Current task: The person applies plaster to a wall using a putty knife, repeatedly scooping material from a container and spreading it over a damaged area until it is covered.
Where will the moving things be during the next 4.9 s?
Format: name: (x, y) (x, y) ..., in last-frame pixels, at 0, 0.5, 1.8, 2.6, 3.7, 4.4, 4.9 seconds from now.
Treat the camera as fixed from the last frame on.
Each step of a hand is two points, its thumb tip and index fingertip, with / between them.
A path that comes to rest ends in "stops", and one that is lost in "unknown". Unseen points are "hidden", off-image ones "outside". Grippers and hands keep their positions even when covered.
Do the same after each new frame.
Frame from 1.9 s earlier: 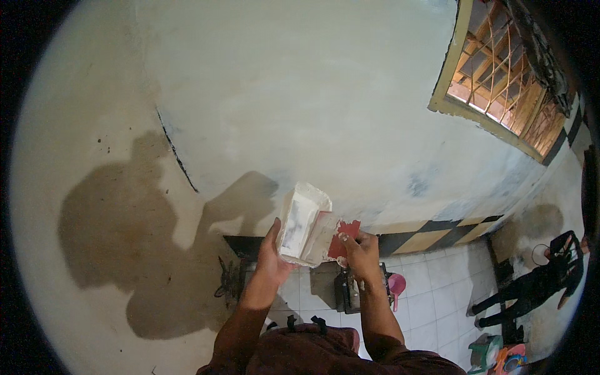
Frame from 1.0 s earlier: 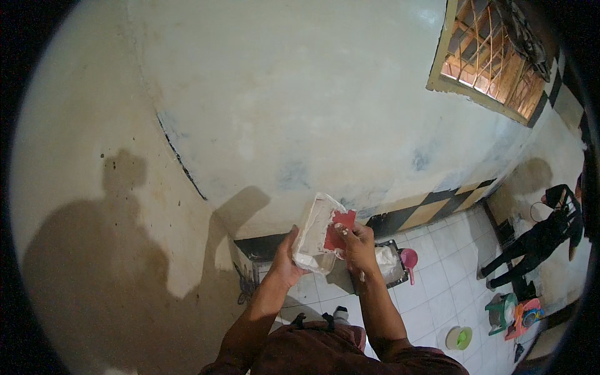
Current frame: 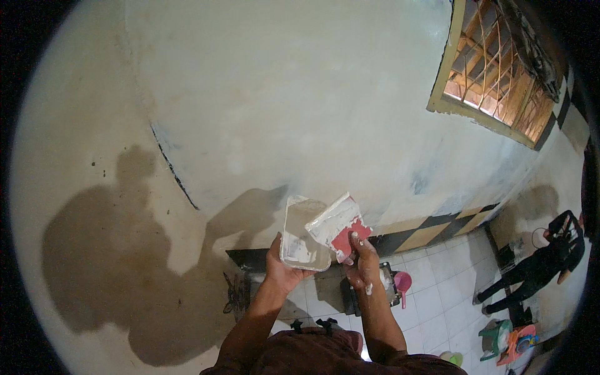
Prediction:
white plastic plaster container: (304, 236) (333, 224) (319, 239) (264, 240) (287, 232) (308, 224) (318, 219)
red putty knife: (339, 227) (387, 181) outside outside outside (427, 5) outside
left hand: (278, 234)/(306, 232) (309, 227)/(334, 222) (294, 249)/(317, 234) (239, 253)/(260, 233) (264, 243)/(286, 226) (285, 235)/(307, 216) (293, 231)/(316, 214)
right hand: (356, 234)/(349, 233) (388, 191)/(388, 188) (438, 5)/outside outside (415, 10)/outside (426, 15)/outside outside

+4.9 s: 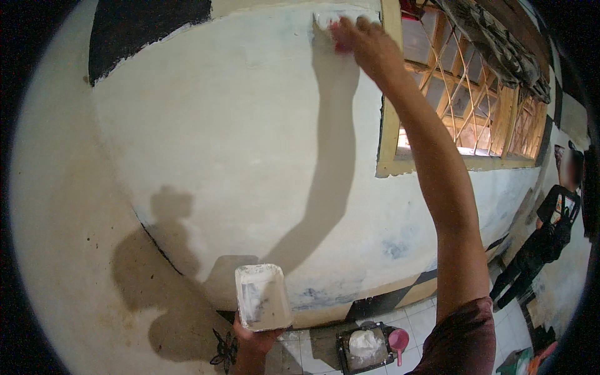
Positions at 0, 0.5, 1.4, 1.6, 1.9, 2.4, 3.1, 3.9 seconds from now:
white plastic plaster container: (262, 297) (259, 302) (237, 312) (239, 311) (238, 310) (243, 309) (254, 308) (265, 309)
red putty knife: (333, 30) (314, 56) (248, 57) (248, 65) (260, 36) (309, 45) (340, 26) (353, 68)
left hand: (238, 306)/(261, 292) (236, 310)/(259, 296) (215, 322)/(237, 307) (215, 320)/(238, 305) (215, 321)/(236, 306) (219, 317)/(241, 304) (228, 315)/(251, 302) (240, 318)/(262, 302)
right hand: (339, 47)/(343, 27) (327, 62)/(322, 45) (258, 69)/(257, 48) (254, 82)/(254, 60) (269, 56)/(270, 31) (323, 58)/(315, 35) (354, 47)/(352, 29) (365, 81)/(360, 61)

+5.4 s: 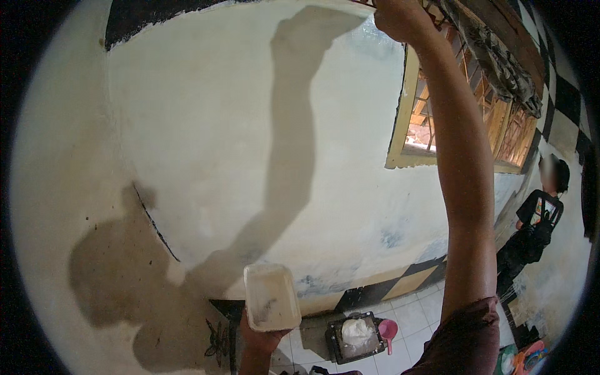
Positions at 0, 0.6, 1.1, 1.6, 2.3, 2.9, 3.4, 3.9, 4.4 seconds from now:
white plastic plaster container: (272, 297) (259, 301) (255, 304) (250, 303) (247, 302) (236, 305) (237, 306) (240, 309) (239, 313)
red putty knife: (367, 3) (341, 172) (320, 160) (291, 5) (278, 138) (279, 210) (238, 28) (281, 133) (297, 112)
left hand: (245, 303)/(270, 290) (240, 309)/(262, 296) (231, 310)/(253, 300) (225, 308)/(249, 300) (223, 304)/(247, 295) (214, 310)/(237, 297) (220, 314)/(236, 298) (227, 317)/(244, 301) (218, 315)/(240, 306)
right hand: (372, 14)/outside (347, 187)/(344, 170) (317, 178)/(312, 161) (310, 19)/(297, 5) (295, 156)/(286, 142) (277, 231)/(270, 211) (242, 39)/(243, 24) (305, 151)/(284, 131) (300, 134)/(289, 113)

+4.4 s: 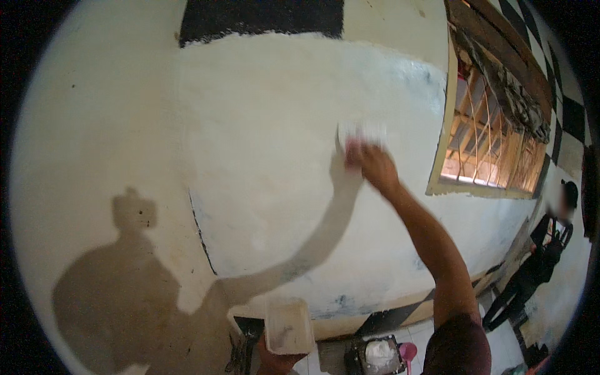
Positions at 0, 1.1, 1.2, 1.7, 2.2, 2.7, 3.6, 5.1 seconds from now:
white plastic plaster container: (288, 326) (297, 322) (302, 319) (334, 321) (358, 313) (362, 308) (349, 318) (296, 314)
red putty knife: (359, 143) (387, 214) (402, 176) (428, 104) (407, 223) (410, 262) (400, 278) (369, 249)
left hand: (265, 328)/(290, 319) (275, 323)/(297, 315) (281, 321)/(302, 312) (323, 319)/(337, 309) (342, 317)/(359, 309) (344, 312)/(363, 305) (331, 322)/(349, 313) (271, 319)/(295, 310)
right hand: (359, 163)/(353, 143) (394, 225)/(389, 211) (415, 188)/(412, 178) (429, 118)/(429, 106) (407, 238)/(407, 232) (418, 268)/(417, 263) (397, 287)/(398, 282) (368, 267)/(367, 261)

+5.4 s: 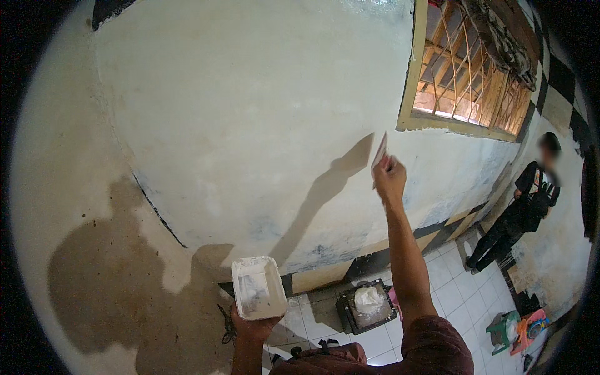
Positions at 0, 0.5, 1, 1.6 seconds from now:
white plastic plaster container: (259, 288) (242, 293) stops
red putty knife: (381, 157) (301, 162) (304, 180) (348, 113)
left hand: (237, 296)/(259, 281) (219, 299)/(242, 284) (224, 300)/(247, 286) (220, 303)/(240, 286)
right hand: (380, 164)/(385, 171) (299, 176)/(306, 177) (306, 194)/(302, 193) (333, 121)/(340, 119)

